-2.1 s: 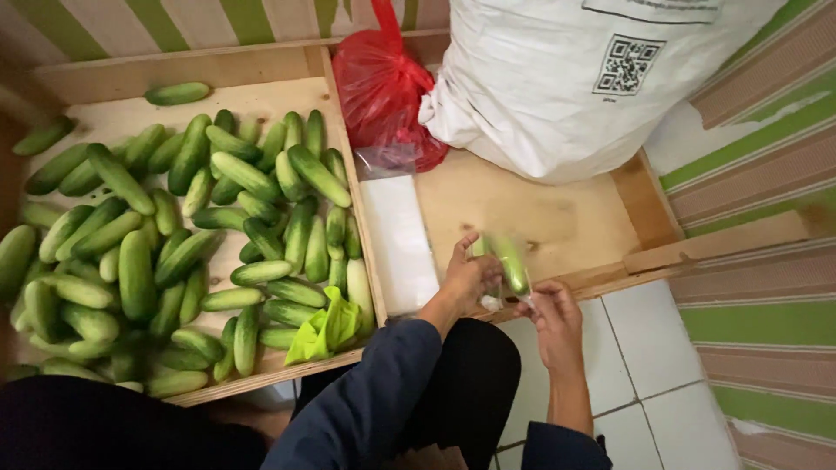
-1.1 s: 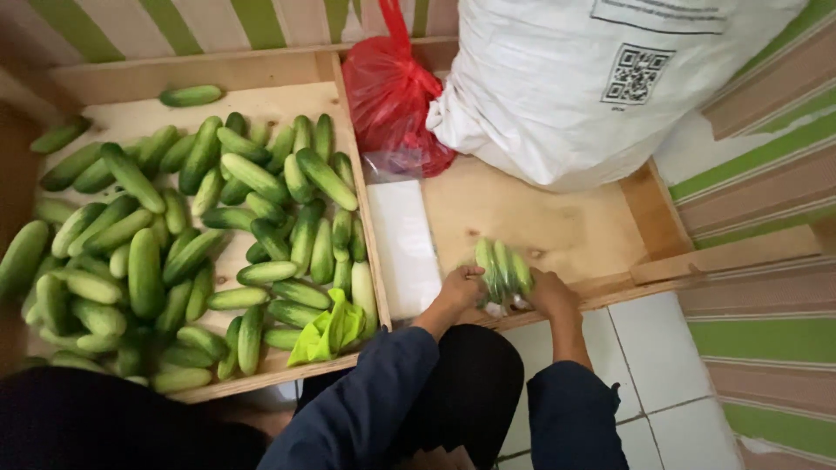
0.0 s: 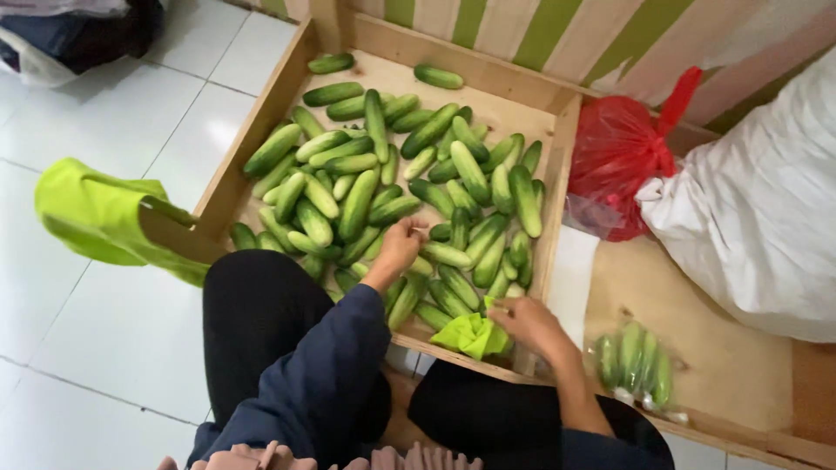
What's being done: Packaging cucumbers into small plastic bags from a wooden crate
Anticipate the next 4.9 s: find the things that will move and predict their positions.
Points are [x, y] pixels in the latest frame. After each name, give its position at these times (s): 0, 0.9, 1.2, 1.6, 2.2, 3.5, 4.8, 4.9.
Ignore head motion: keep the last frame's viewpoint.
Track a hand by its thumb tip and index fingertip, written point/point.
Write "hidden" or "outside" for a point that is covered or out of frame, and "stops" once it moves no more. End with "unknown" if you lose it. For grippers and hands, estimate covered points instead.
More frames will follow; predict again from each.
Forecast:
small lime green cloth: [473, 333] [479, 312] [513, 271] [454, 294] [461, 282] [485, 279] [466, 280] [479, 281]
small green cucumber: [393, 294] [389, 289] [434, 250] [449, 297] [458, 305] [467, 320] [454, 315] [462, 312]
left hand: [422, 235]/[428, 226] [405, 268]/[399, 268] [435, 233]/[441, 232] [466, 272]/[476, 276] [470, 295]/[476, 285] [472, 297]/[478, 282] [463, 281]/[472, 280] [471, 293]/[477, 284]
right hand: [489, 309]/[498, 307] [504, 301]/[508, 295] [545, 284]/[541, 272] [453, 285]/[472, 263] [472, 282]/[488, 266] [504, 263]/[504, 268] [470, 273]/[478, 272] [495, 266]/[500, 271]

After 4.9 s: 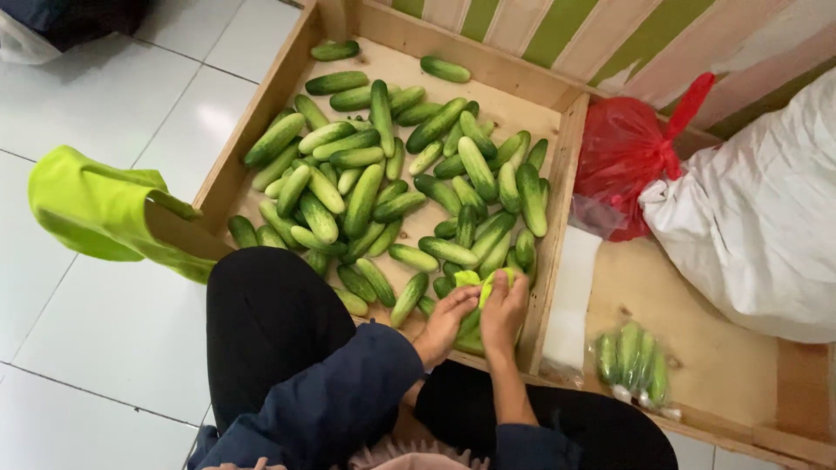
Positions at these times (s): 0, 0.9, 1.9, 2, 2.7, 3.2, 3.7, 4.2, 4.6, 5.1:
small lime green cloth: [486, 283] [487, 287] [518, 284] [488, 294] [500, 286] [488, 290] [483, 297] [472, 290] [492, 288] [476, 301]
small green cucumber: [470, 316] [475, 317] [489, 308] [477, 308] [494, 313] [478, 315] [465, 310] [460, 311] [472, 306] [464, 313]
left hand: [476, 296]/[483, 286] [475, 296]/[486, 296] [488, 334]/[493, 293] [481, 324]/[486, 285] [487, 332]/[496, 294] [487, 330]/[478, 299] [472, 281]/[472, 291] [469, 283]/[481, 282] [469, 288]/[481, 291] [466, 291]/[475, 289]
right hand: [503, 269]/[506, 273] [505, 267]/[505, 268] [560, 270]/[544, 266] [510, 279]/[512, 269] [517, 276]/[531, 266] [495, 282]/[508, 271] [513, 294]/[493, 276] [471, 285]/[486, 263] [506, 272]/[506, 266] [485, 283]/[487, 276]

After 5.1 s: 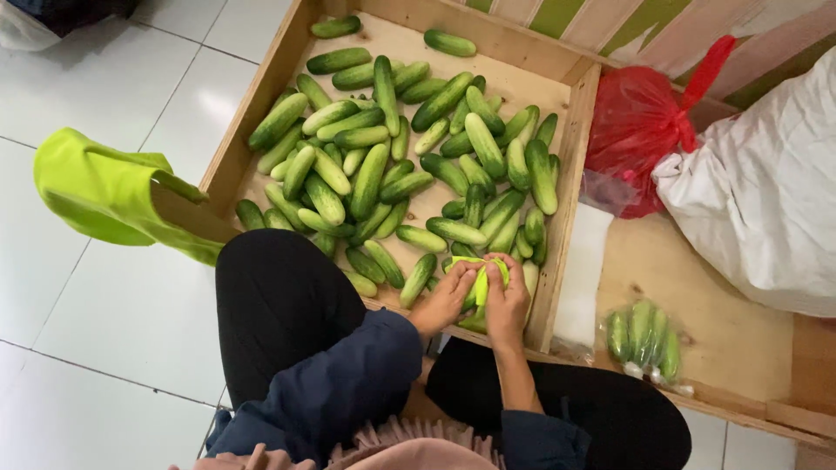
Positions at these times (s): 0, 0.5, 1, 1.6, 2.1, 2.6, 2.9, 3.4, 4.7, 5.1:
small lime green cloth: [483, 278] [481, 275] [486, 282] [511, 303] [551, 288] [491, 270] [514, 279] [497, 292] [504, 292] [483, 289]
small green cucumber: [472, 291] [472, 287] [477, 278] [509, 289] [496, 287] [487, 304] [495, 307] [481, 303] [493, 305] [479, 300]
left hand: [473, 269]/[482, 267] [469, 267]/[482, 257] [468, 260]/[485, 256] [493, 264]/[516, 270] [486, 257]/[524, 289] [490, 273]/[499, 287] [510, 275]/[514, 291] [482, 256]/[488, 262] [491, 285]/[509, 277] [483, 273]/[492, 268]
right hand: [492, 260]/[494, 253] [487, 265]/[492, 259] [490, 266]/[505, 257] [516, 298]/[529, 295] [594, 273]/[581, 272] [496, 280]/[499, 274] [533, 248]/[540, 246] [495, 278]/[504, 267] [531, 251]/[522, 230] [479, 274]/[474, 251]

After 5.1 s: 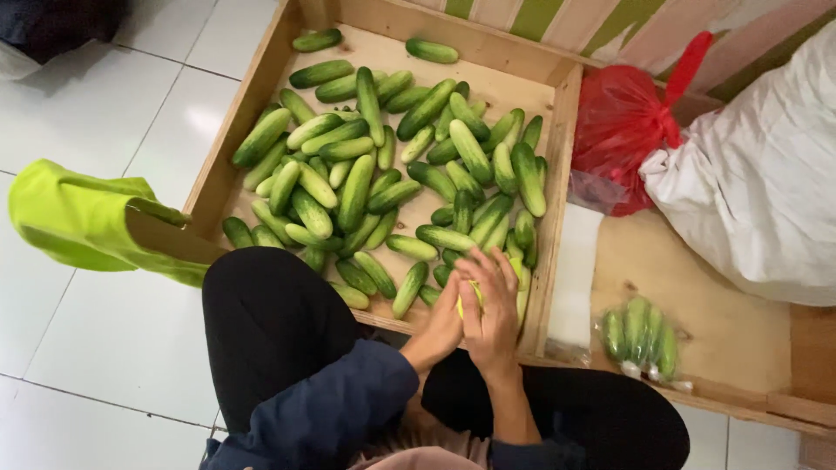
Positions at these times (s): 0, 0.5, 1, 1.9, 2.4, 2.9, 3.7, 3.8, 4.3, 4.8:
small lime green cloth: [469, 298] [510, 288] [481, 282] [483, 280] [499, 307] stops
small green cucumber: [468, 308] [487, 303] [465, 300] [475, 306] [497, 302] [537, 274] [607, 309] [603, 307] [637, 306] [645, 290]
clear plastic bag: hidden hidden hidden hidden hidden hidden [557, 270] [554, 271] [572, 316] [575, 270]
left hand: [470, 281]/[480, 275] [487, 309]/[491, 280] [469, 287]/[479, 269] [483, 324]/[483, 280] [500, 326]/[494, 286] [534, 277]/[524, 264] [557, 296]/[555, 289] [548, 297]/[545, 299] [566, 299]/[565, 298] [561, 259]/[572, 253]
right hand: [464, 283]/[459, 260] [541, 253]/[526, 245] [482, 265]/[495, 251] [489, 260]/[492, 252] [508, 292]/[520, 280] [541, 296]/[550, 278] [609, 315]/[612, 306] [611, 315]/[615, 308] [643, 320]/[650, 312] [642, 315]/[634, 297]

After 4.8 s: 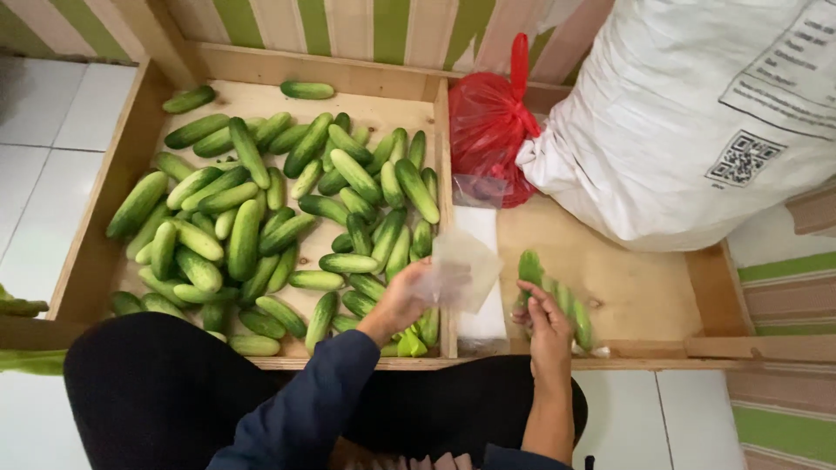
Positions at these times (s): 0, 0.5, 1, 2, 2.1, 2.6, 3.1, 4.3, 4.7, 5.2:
small green cucumber: [530, 274] [480, 260] [469, 275] [396, 270] [402, 271] [407, 270] [407, 296] [383, 307] [376, 309] [372, 311]
clear plastic bag: [458, 270] [415, 276] [354, 265] [339, 278] [327, 276] [373, 280] [354, 273] [363, 280] [356, 283] [358, 284]
left hand: [440, 263]/[453, 256] [398, 264]/[425, 264] [270, 249]/[281, 246] [277, 240]/[305, 243] [246, 231]/[283, 221] [371, 289]/[386, 302] [346, 274]/[353, 276] [376, 296]/[377, 304] [376, 296]/[384, 301] [389, 306]/[406, 298]
right hand: [532, 299]/[524, 283] [468, 292]/[480, 264] [462, 285]/[469, 283] [397, 303]/[399, 300] [405, 301]/[407, 300] [399, 300]/[409, 299] [420, 316]/[408, 326] [390, 323]/[393, 301] [374, 331]/[376, 299] [390, 322]/[380, 288]

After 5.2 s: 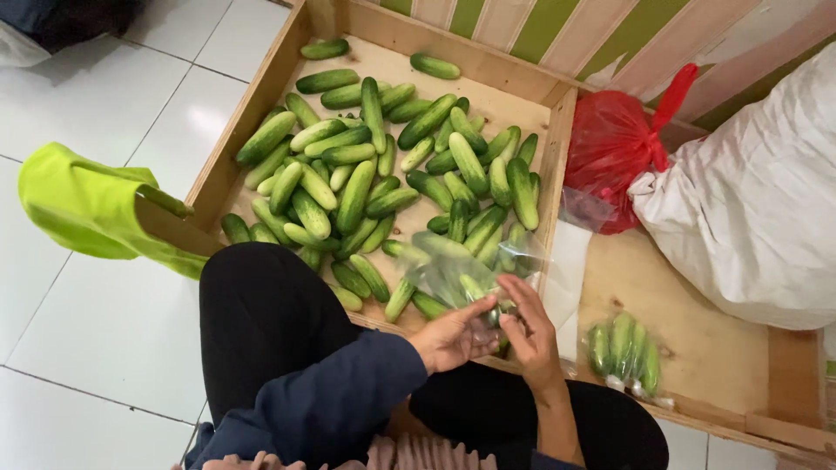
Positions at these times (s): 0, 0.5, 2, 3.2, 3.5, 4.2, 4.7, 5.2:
small green cucumber: [479, 299] [484, 298] [487, 280] [477, 283] [482, 279] [486, 278] [498, 288] [497, 291]
clear plastic bag: [470, 270] [479, 278] [517, 274] [506, 288] [507, 282] [508, 280] [515, 283] [516, 287]
left hand: [494, 299]/[505, 295] [496, 306]/[513, 320] [480, 310]/[481, 297] [458, 266]/[457, 267] [463, 254]/[462, 246] [470, 285]/[462, 281] [473, 291]/[466, 294] [474, 314]/[470, 319]
right hand: [504, 315]/[500, 281] [510, 312]/[499, 301] [545, 277]/[535, 265] [501, 287]/[496, 266] [497, 286]/[495, 272] [509, 289]/[512, 268] [524, 289]/[529, 278] [524, 287]/[530, 274]

